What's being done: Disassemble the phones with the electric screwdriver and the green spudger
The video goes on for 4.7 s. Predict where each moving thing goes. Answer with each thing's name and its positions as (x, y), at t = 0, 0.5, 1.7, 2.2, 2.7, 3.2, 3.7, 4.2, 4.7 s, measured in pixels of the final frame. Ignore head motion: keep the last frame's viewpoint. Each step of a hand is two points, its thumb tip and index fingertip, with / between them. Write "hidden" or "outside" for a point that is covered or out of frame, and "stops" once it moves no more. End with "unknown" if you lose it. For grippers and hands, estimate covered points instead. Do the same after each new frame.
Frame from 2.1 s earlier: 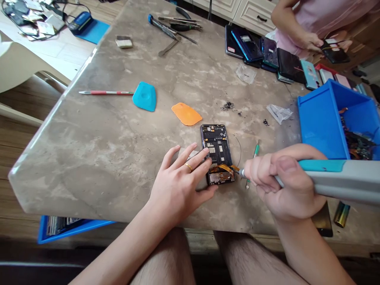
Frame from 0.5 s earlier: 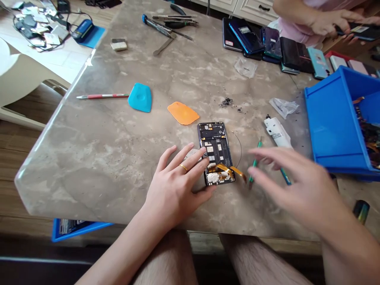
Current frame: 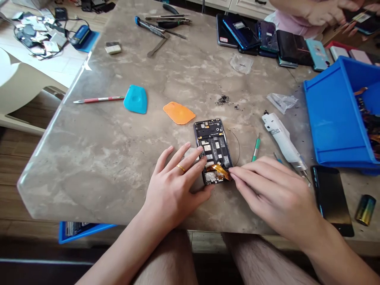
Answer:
green spudger: (256, 150) (256, 150) (256, 150) (256, 150) (256, 150) (256, 150) (256, 150) (259, 154) (261, 158)
orange flex cable: (219, 169) (219, 169) (219, 169) (219, 169) (219, 169) (219, 169) (223, 160) (212, 157) (212, 158)
right hand: (237, 177)/(230, 174) (239, 180)/(231, 178) (241, 190)/(234, 185) (254, 195)/(249, 191) (341, 157)/(339, 146) (318, 149)/(309, 142) (222, 163)/(223, 169) (226, 141)/(228, 147) (256, 159)/(261, 163)

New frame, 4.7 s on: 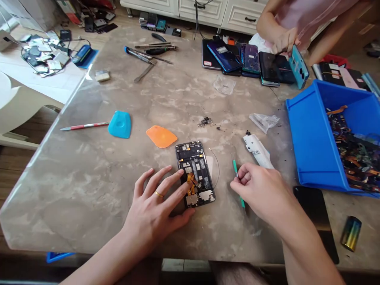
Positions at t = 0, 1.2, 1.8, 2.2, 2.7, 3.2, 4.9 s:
green spudger: (239, 184) (246, 222) (235, 190) (208, 176) (204, 178) (201, 184) (321, 183)
orange flex cable: (192, 183) (192, 183) (192, 183) (192, 179) (192, 184) (195, 191) hidden
left hand: (191, 201)/(190, 185) (190, 203)/(191, 185) (191, 203)/(190, 186) (191, 203)/(191, 186) (191, 204)/(187, 177) stops
right hand: (238, 181)/(241, 186) (237, 220)/(227, 213) (221, 191)/(215, 179) (198, 185)/(188, 173) (198, 182)/(185, 182) (200, 184)/(183, 187) (258, 176)/(258, 177)

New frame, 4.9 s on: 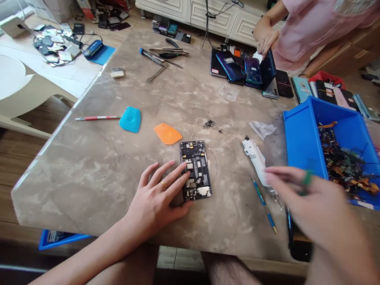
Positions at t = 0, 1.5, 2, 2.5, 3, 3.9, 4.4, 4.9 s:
green spudger: (305, 184) hidden (247, 220) (247, 210) (244, 219) (230, 167) (234, 172) (235, 174)

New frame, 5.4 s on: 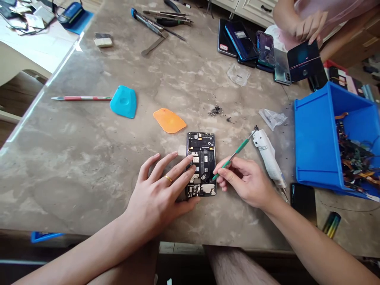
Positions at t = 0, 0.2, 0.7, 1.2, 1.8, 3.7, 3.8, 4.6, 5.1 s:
green spudger: (233, 157) (228, 154) (211, 153) (223, 160) (230, 155) hidden hidden (264, 190) (246, 199)
right hand: (215, 169)/(215, 175) (212, 167)/(214, 174) (205, 160)/(214, 174) (215, 170)/(214, 178) (214, 168)/(218, 179) unknown

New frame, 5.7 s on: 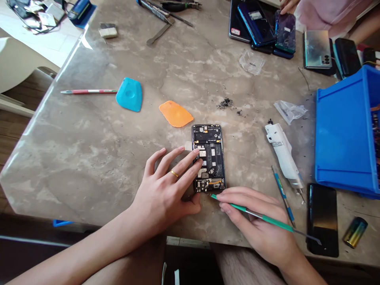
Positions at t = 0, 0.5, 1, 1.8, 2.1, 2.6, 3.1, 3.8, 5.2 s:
green spudger: (255, 215) (253, 202) (245, 182) (248, 227) (238, 246) (238, 249) (230, 235) (290, 194) hidden
small black circuit board: (201, 185) (201, 185) (201, 185) (201, 185) (201, 185) (201, 185) (199, 185) (239, 172) hidden
right hand: (223, 205)/(216, 202) (223, 197)/(215, 195) (219, 188)/(213, 189) (223, 207)/(209, 204) (226, 225)/(208, 210) (228, 228)/(209, 209) (215, 205)/(200, 195) (245, 183)/(247, 174) unknown

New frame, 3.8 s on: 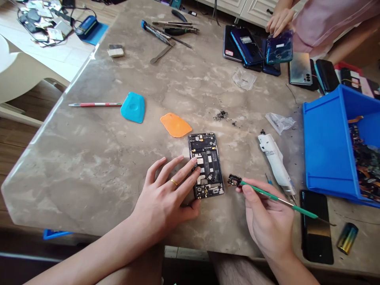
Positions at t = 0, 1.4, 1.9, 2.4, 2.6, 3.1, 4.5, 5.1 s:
green spudger: (282, 201) hidden (244, 187) (234, 180) (229, 178) (230, 187) (278, 209) (280, 217)

